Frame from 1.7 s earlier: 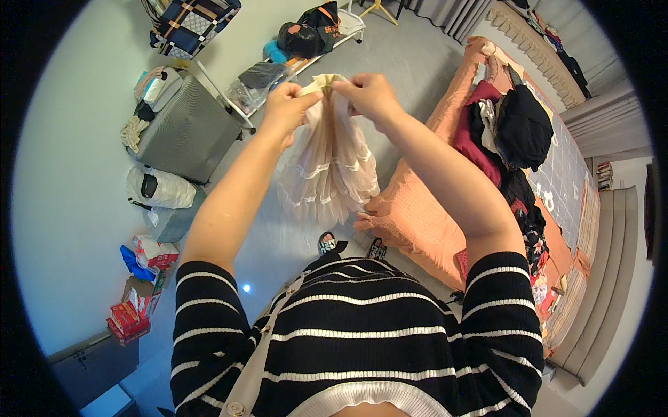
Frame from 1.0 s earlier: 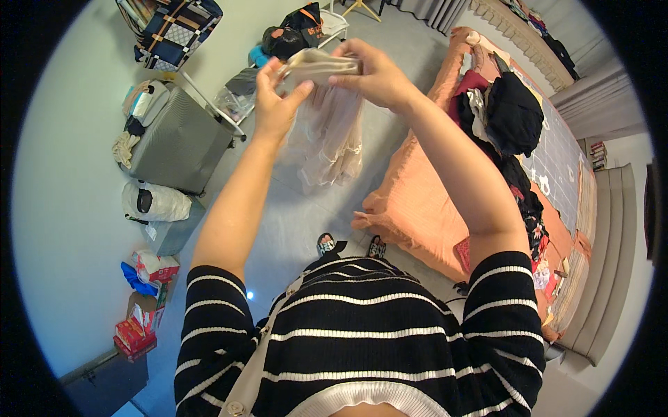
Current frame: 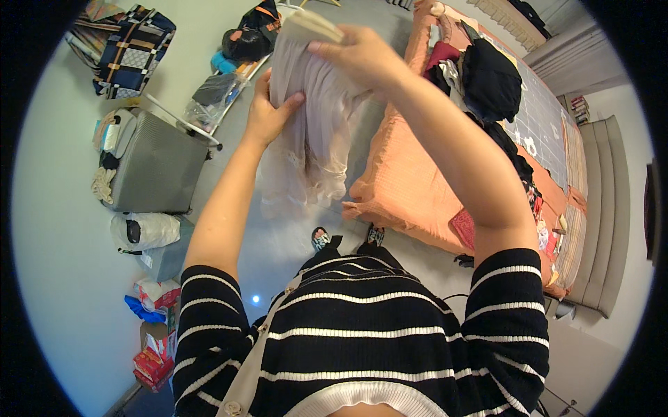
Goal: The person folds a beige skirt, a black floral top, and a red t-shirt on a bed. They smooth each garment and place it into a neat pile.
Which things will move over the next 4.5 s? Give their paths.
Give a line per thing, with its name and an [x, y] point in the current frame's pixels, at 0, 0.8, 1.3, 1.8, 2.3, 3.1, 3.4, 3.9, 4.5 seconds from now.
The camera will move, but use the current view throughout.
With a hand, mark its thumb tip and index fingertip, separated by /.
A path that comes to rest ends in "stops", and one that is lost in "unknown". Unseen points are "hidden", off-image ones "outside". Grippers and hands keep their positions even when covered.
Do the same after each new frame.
beige tulle skirt with lace trim: [308, 120] [483, 160] [471, 167] [439, 139] [411, 157] [448, 180] [450, 175] [465, 171] [509, 154]
left hand: [305, 97]/[275, 68] [460, 202]/[452, 174] [435, 191]/[421, 181] [379, 137]/[380, 149] [398, 156]/[382, 153] [411, 175]/[400, 162] [421, 178]/[411, 163] [432, 165]/[431, 172] [476, 153]/[470, 140]
right hand: [309, 49]/[320, 47] [552, 165]/[547, 161] [538, 181]/[536, 181] [413, 125]/[413, 122] [437, 173]/[448, 174] [473, 195]/[478, 196] [473, 191]/[485, 192] [448, 183]/[452, 180] [535, 190]/[529, 176]

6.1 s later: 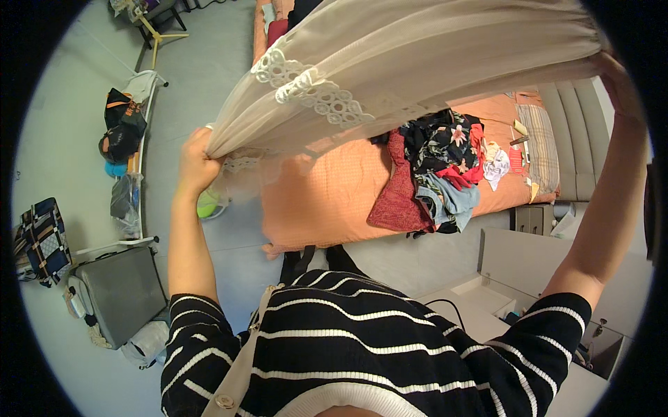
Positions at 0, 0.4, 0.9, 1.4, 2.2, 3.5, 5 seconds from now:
beige tulle skirt with lace trim: [391, 68] [365, 159] [367, 208] [372, 197] [383, 197] [299, 173] [296, 176]
left hand: [225, 153]/[229, 137] [291, 210]/[299, 198] [318, 237]/[324, 228] [347, 206]/[355, 183] [317, 221]/[329, 200] [325, 210]/[333, 210] [291, 186]/[277, 174]

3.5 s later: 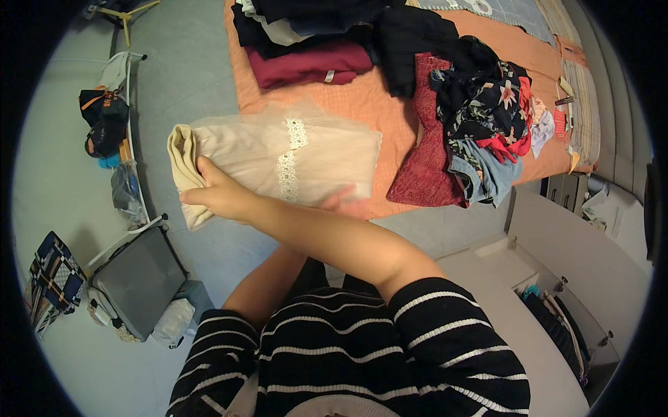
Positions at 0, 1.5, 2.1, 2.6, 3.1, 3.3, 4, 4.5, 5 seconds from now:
beige tulle skirt with lace trim: [287, 158] [289, 151] [292, 190] [351, 197] [451, 87] [482, 28] [429, 16] stops
black floral dress: [484, 101] [484, 101] [484, 101] [484, 101] [484, 101] [484, 101] [466, 95] [452, 115] [349, 70]
left hand: [330, 195]/[342, 190] [283, 168]/[266, 151] [270, 196]/[284, 185] [310, 208]/[328, 170] [441, 88]/[428, 69] [472, 18]/[437, 1] [396, 142]/[375, 125] [443, 107]/[457, 134] [377, 225]/[386, 124]
right hand: [184, 197]/[182, 166] [312, 162]/[323, 142] [308, 215]/[315, 197] [456, 182]/[390, 154] [471, 99]/[461, 78] [503, 39]/[492, 21] [473, 84]/[493, 74] [476, 179]/[476, 182] [400, 227]/[398, 215]

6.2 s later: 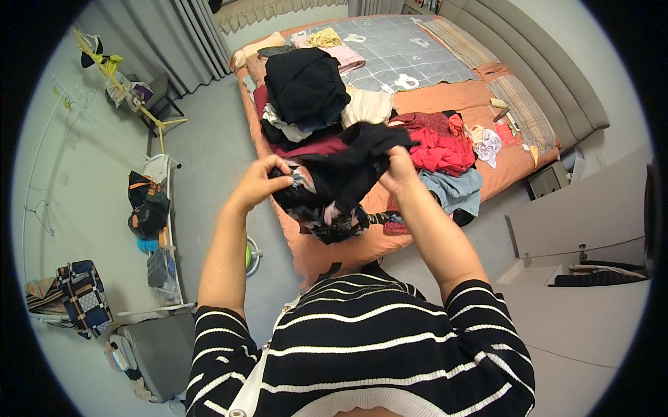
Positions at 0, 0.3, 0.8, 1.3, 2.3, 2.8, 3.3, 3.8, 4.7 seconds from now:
black floral dress: [336, 188] [347, 163] [335, 161] [339, 169] [301, 106] [325, 206] [325, 203] [330, 213] [348, 169]
left hand: [292, 182]/[288, 173] [339, 156]/[315, 114] [285, 111]/[305, 109] [304, 135]/[318, 123] [215, 10]/outside [350, 202]/[342, 201] [358, 212]/[357, 214] [367, 237]/[366, 241] [346, 126]/[349, 117]
right hand: [378, 144]/[366, 133] [350, 146]/[340, 133] [364, 111]/[355, 111] [385, 101]/[382, 99] [385, 88]/[382, 97] [367, 172]/[366, 179] [374, 192]/[373, 200] [365, 171]/[360, 166] [357, 139]/[361, 126]

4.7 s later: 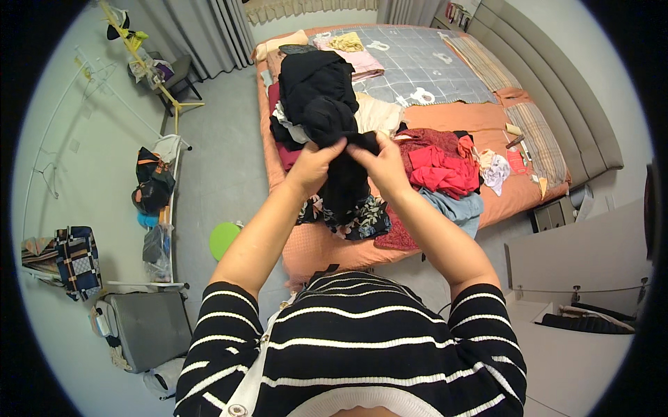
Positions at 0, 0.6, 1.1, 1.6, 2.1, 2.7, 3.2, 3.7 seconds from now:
black floral dress: [344, 177] [290, 172] [218, 155] [138, 228] [115, 284] [121, 349] [125, 348] [131, 357]
left hand: [338, 136]/[344, 127] [261, 118]/[237, 84] [142, 178]/[136, 169] [35, 248]/[27, 246] unknown
right hand: [347, 150]/[354, 137] [249, 118]/[230, 85] [169, 17]/[171, 3] [134, 75]/[134, 70] [41, 162]/[39, 156] [48, 255]/[48, 240] [42, 280]/[48, 262] [87, 361]/[83, 352]

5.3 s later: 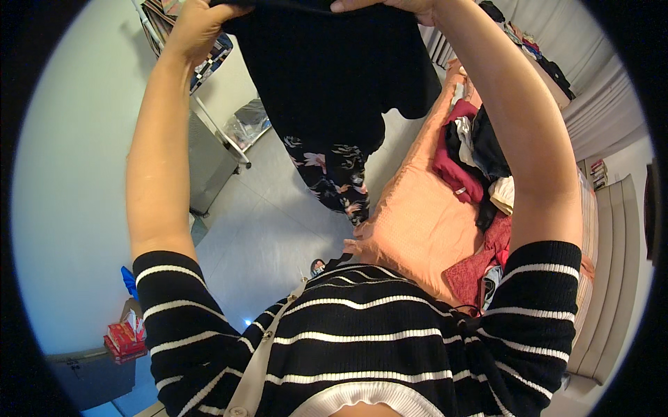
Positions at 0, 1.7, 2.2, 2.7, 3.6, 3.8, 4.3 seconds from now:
black floral dress: [329, 104] [418, 76] [431, 98] [459, 127] [533, 246] [527, 261] [532, 235]
left hand: [239, 5]/outside [359, 135]/[375, 144] [379, 126]/[391, 124] [384, 140]/[387, 137] [453, 245]/[451, 247] [446, 239]/[444, 243] [454, 229]/[451, 233]

